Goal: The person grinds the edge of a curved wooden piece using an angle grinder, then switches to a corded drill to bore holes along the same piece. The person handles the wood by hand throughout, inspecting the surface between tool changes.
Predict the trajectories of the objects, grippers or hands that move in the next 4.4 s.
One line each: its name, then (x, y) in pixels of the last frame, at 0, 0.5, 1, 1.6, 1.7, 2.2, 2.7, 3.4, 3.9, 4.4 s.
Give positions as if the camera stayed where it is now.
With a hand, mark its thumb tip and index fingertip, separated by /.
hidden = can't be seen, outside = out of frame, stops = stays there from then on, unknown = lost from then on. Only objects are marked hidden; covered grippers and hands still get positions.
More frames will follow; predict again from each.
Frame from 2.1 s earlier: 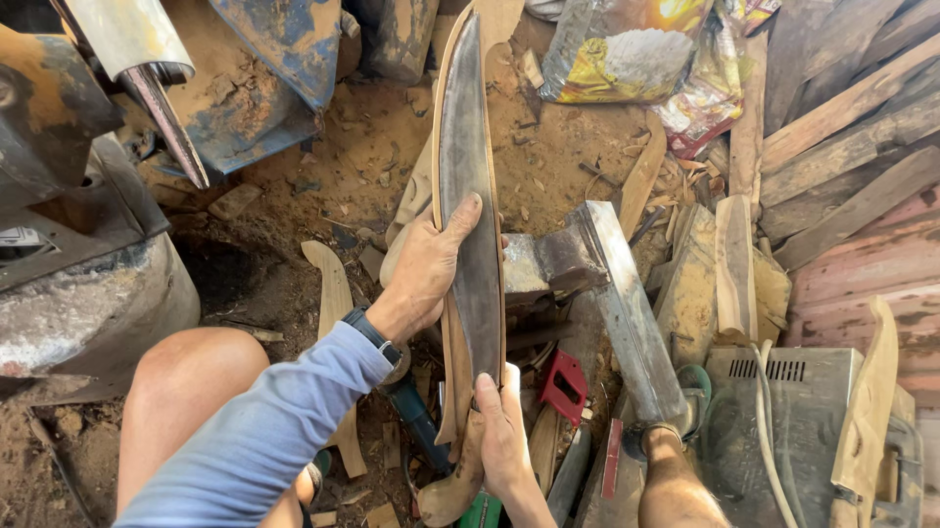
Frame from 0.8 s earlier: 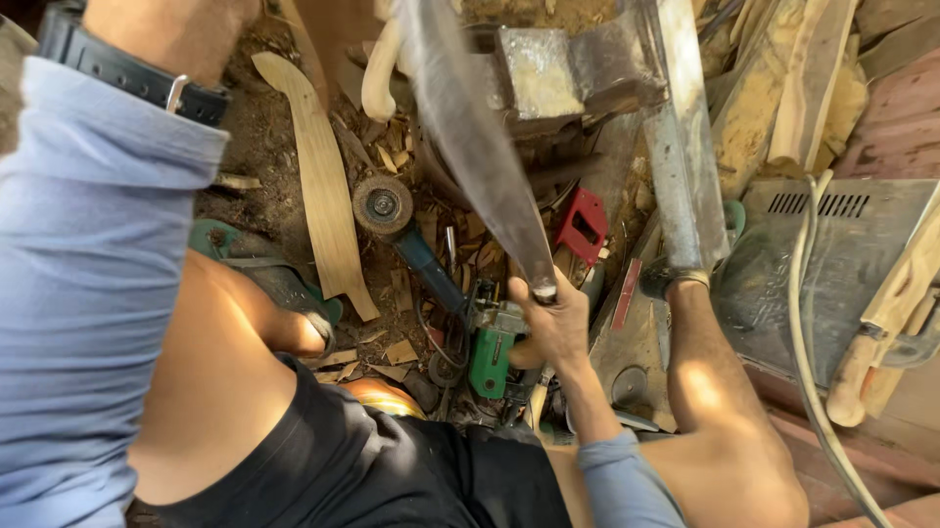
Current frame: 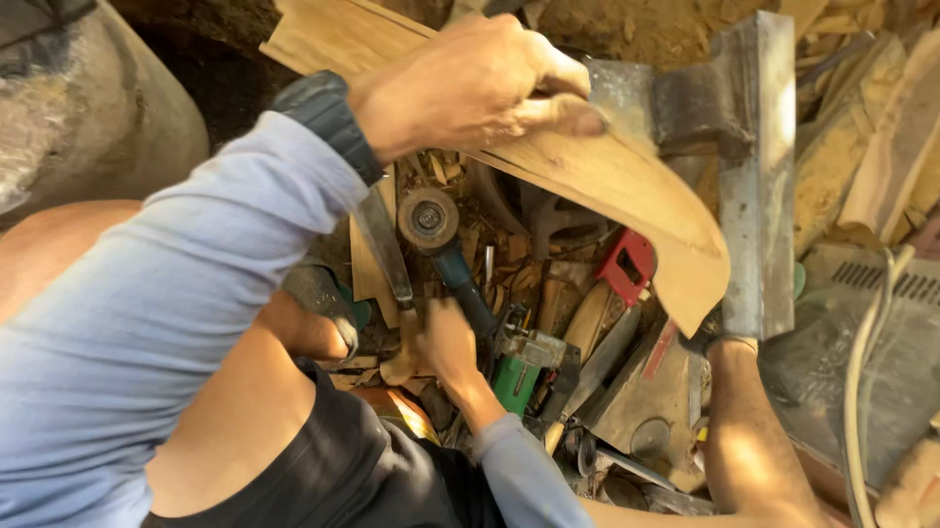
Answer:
long curved knife with wooden handle: (391, 267) (407, 208) stops
carved, hollowed wooden sheath half: (566, 158) (446, 70) (573, 84) (554, 104) (554, 111) (581, 94) (568, 109) (587, 125) (592, 136) (593, 138)
blue angle grinder: (449, 264) (440, 300) (625, 391) (682, 347) (689, 337) (673, 334) (626, 326) (602, 326) stops
left hand: (578, 112)/(571, 97) (505, 170)/(505, 164) (584, 130)/(600, 129) (516, 216)/(490, 171) (520, 237)/(504, 224) (513, 236)/(513, 214) (521, 222)/(535, 209) (540, 223)/(544, 210) (547, 227)/(549, 222) (550, 226)/(550, 221)
right hand: (415, 306)/(434, 303) (421, 320)/(433, 300) (591, 392)/(578, 345) (712, 332)/(633, 284) (725, 337)/(637, 286) (735, 343)/(633, 284) (677, 324)/(599, 307) (631, 319)/(577, 324) (629, 320)/(579, 321) (630, 317)/(580, 316)

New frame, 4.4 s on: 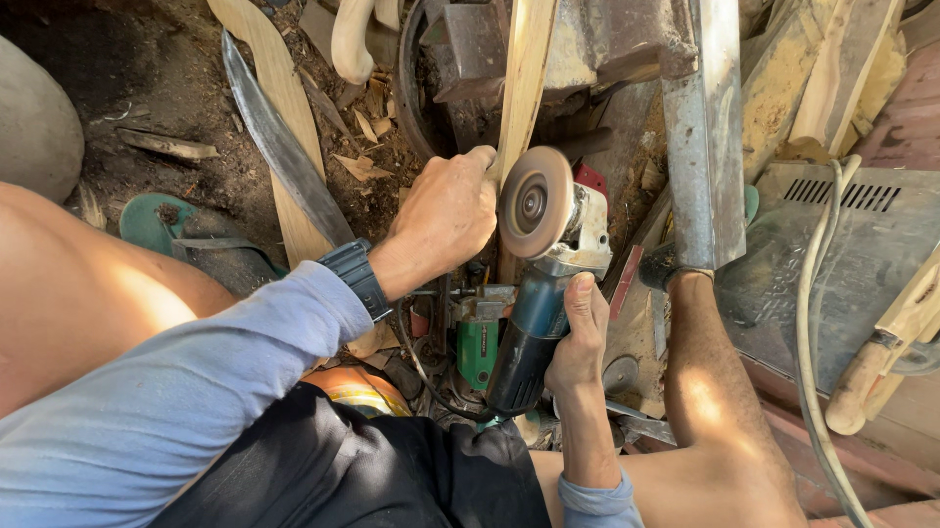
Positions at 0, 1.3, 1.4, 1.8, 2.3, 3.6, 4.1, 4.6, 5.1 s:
blue angle grinder: (542, 290) (542, 287) (542, 288) (540, 282) (560, 309) (540, 284) (578, 312) (551, 276) (542, 266)
left hand: (489, 181)/(492, 174) (483, 179)/(488, 158) (483, 179)/(488, 158) (480, 181)/(489, 164) (478, 173)/(483, 165) (486, 167)/(491, 161) (480, 165)/(485, 149) (484, 161)/(485, 150) (487, 164)/(491, 144)
right hand: (589, 276)/(539, 279) (592, 266)/(531, 278) (591, 265)/(533, 275) (590, 260)/(533, 270) (617, 302)/(553, 295) (590, 264)/(532, 271) (652, 308)/(575, 292) (606, 256)/(545, 265) (596, 244)/(535, 260)

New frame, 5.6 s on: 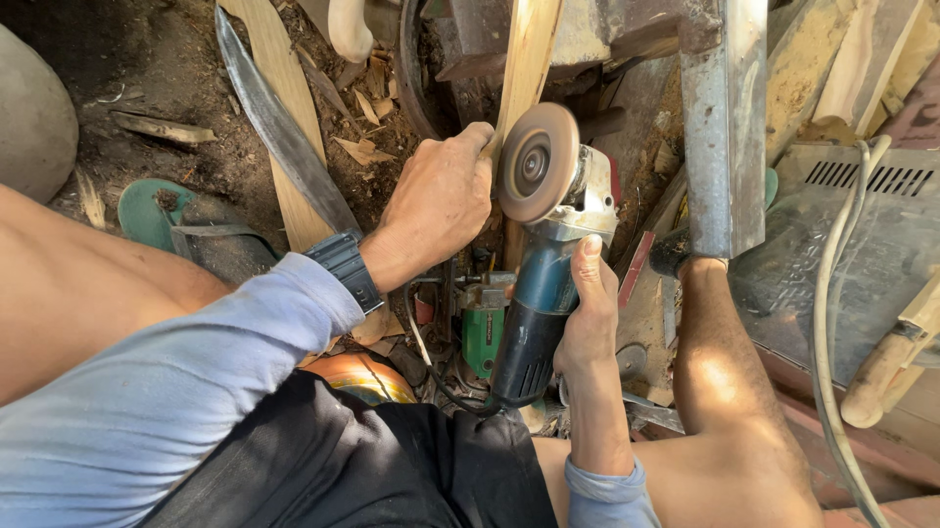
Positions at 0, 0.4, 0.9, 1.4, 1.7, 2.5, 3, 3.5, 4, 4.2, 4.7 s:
carved, hollowed wooden sheath half: (529, 59) (520, 65) (511, 57) (529, 33) (534, 43) (534, 58) (527, 59) (533, 35) outside outside outside
blue angle grinder: (545, 264) (539, 316) (580, 306) (569, 304) (556, 300) (582, 295) (568, 307) (521, 323) (437, 276) (439, 264) (408, 283)
left hand: (485, 159)/(490, 142) (480, 143)/(485, 132) (480, 132)/(497, 138) (476, 158)/(487, 155) (481, 159)/(490, 144) (478, 160)/(487, 150) (471, 157)/(480, 144) (489, 114)/(482, 119) (501, 70)/(498, 95) (488, 61)/(493, 79) (461, 57)/(477, 79)
right hand: (597, 239)/(537, 256) (597, 297)/(534, 299) (651, 297)/(572, 284) (635, 297)/(548, 289) (608, 283)/(544, 283) (655, 286)/(574, 275) (593, 292)/(551, 294) (516, 310)/(504, 310) (415, 233)/(419, 214) (402, 217)/(397, 187) (393, 240)/(410, 212)

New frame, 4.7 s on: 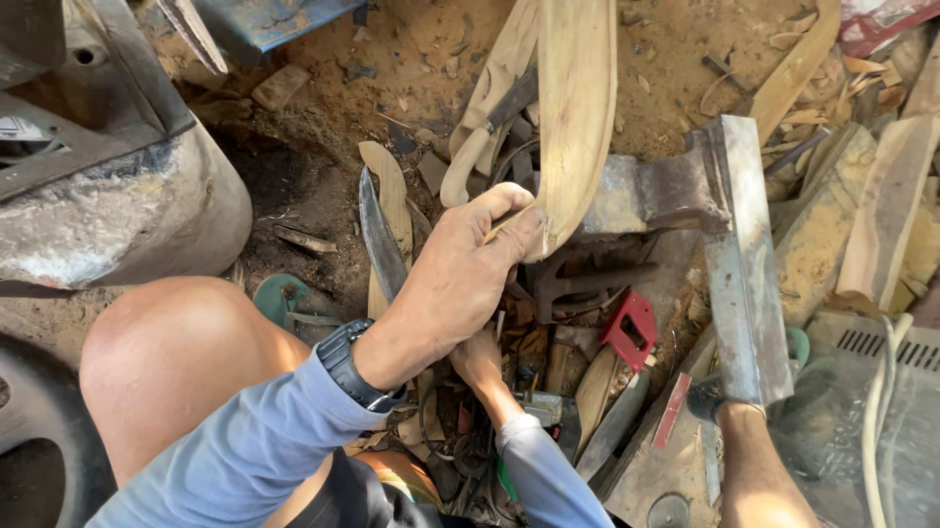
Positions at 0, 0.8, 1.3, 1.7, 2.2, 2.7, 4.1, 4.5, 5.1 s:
carved, hollowed wooden sheath half: (577, 95) (773, 255) (793, 220) (776, 208) outside (815, 300) (567, 138) (554, 128) (672, 55)
flat wooden sheath half: (394, 210) (394, 210) (390, 267) (374, 240) (460, 111) (633, 160) (536, 140) (527, 126) (602, 103)
blue angle grinder: (448, 374) (508, 425) stops
left hand: (536, 219)/(542, 229) (605, 344)/(613, 324) (417, 315)/(405, 307) (371, 281)/(359, 268) (430, 181)/(437, 168) (669, 200)/(699, 180) (591, 125)/(599, 145) (590, 135)/(576, 141) (618, 99)/(595, 51)
right hand: (442, 333)/(459, 311) (742, 250)/(727, 226) (731, 226)/(729, 201) (726, 218)/(712, 202) (868, 244)/(896, 199) (819, 316)/(895, 261) (632, 314)/(628, 233) (613, 315)/(616, 230) (638, 309)/(597, 284)

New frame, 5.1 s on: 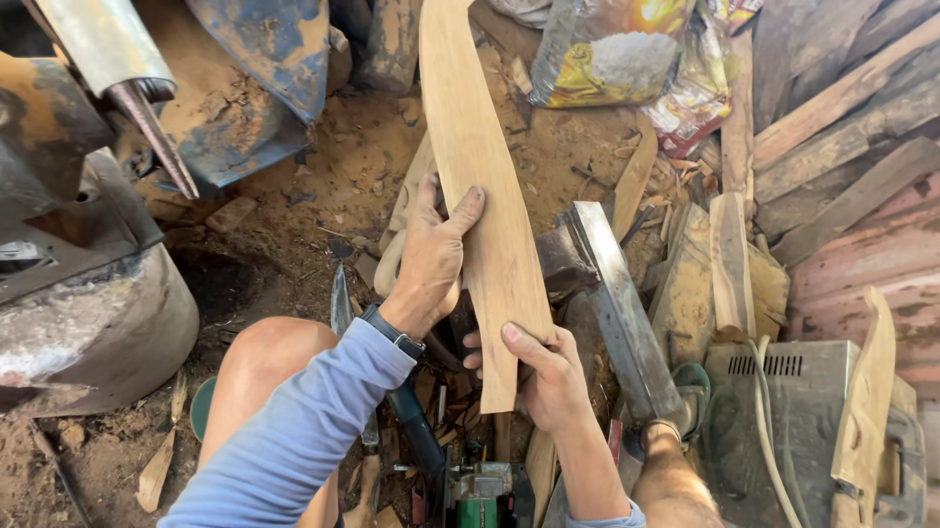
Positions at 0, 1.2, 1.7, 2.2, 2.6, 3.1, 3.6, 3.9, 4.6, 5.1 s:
carved, hollowed wooden sheath half: (507, 169) (455, 191) (467, 192) (696, 195) (689, 212) (543, 206) (442, 295) (332, 320) (315, 360) (377, 389)
flat wooden sheath half: (482, 198) (444, 196) (453, 194) (685, 178) (672, 199) (531, 206) (440, 295) (329, 325) (310, 377) (374, 401)
left hand: (476, 191)/(466, 166) (435, 107)/(440, 121) (472, 137)/(466, 138) (539, 305)/(561, 277) (544, 355)/(562, 329) (497, 277)/(486, 246) (457, 287)/(425, 233) (348, 317)/(331, 298) (314, 391)/(280, 376) outside
right hand: (509, 330)/(486, 319) (481, 342)/(508, 305) (470, 347)/(494, 321) (590, 301)/(613, 293) (589, 293)/(605, 288) (491, 318)/(503, 310) (477, 370)/(502, 320) (495, 399)/(515, 360) (533, 413)/(545, 385) outside

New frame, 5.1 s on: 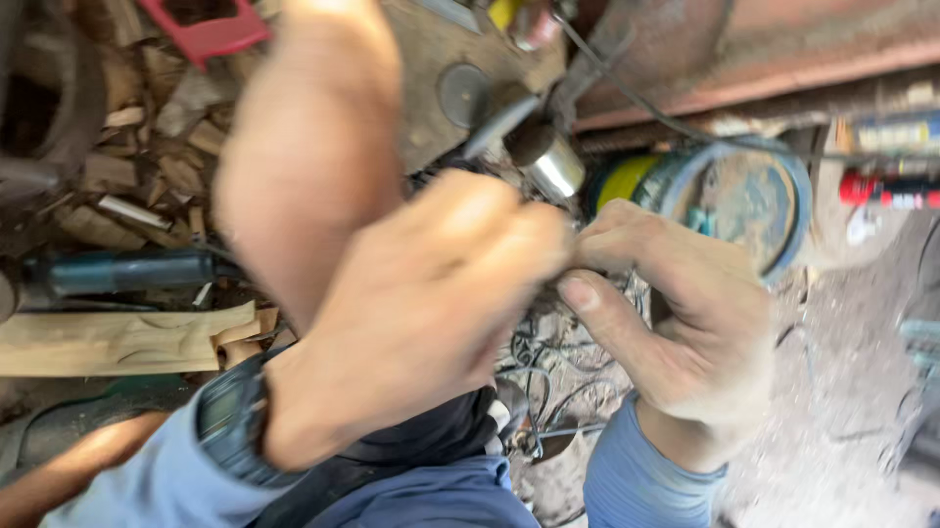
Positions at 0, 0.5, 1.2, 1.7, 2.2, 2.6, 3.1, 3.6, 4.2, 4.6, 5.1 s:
carved, hollowed wooden sheath half: (110, 339) (110, 339) (110, 339) (110, 339) (110, 339) (110, 339) outside outside outside outside outside
teal corded drill: (448, 281) (448, 281) (470, 274) (646, 233) hidden hidden hidden hidden outside outside outside
left hand: (508, 254)/(518, 230) (532, 188)/(534, 175) (537, 181)/(537, 162) (430, 212)/(431, 183) outside outside outside outside outside outside outside
right hand: (569, 284)/(585, 259) (545, 240)/(542, 252) (464, 292)/(492, 267) (598, 310)/(593, 254) unknown

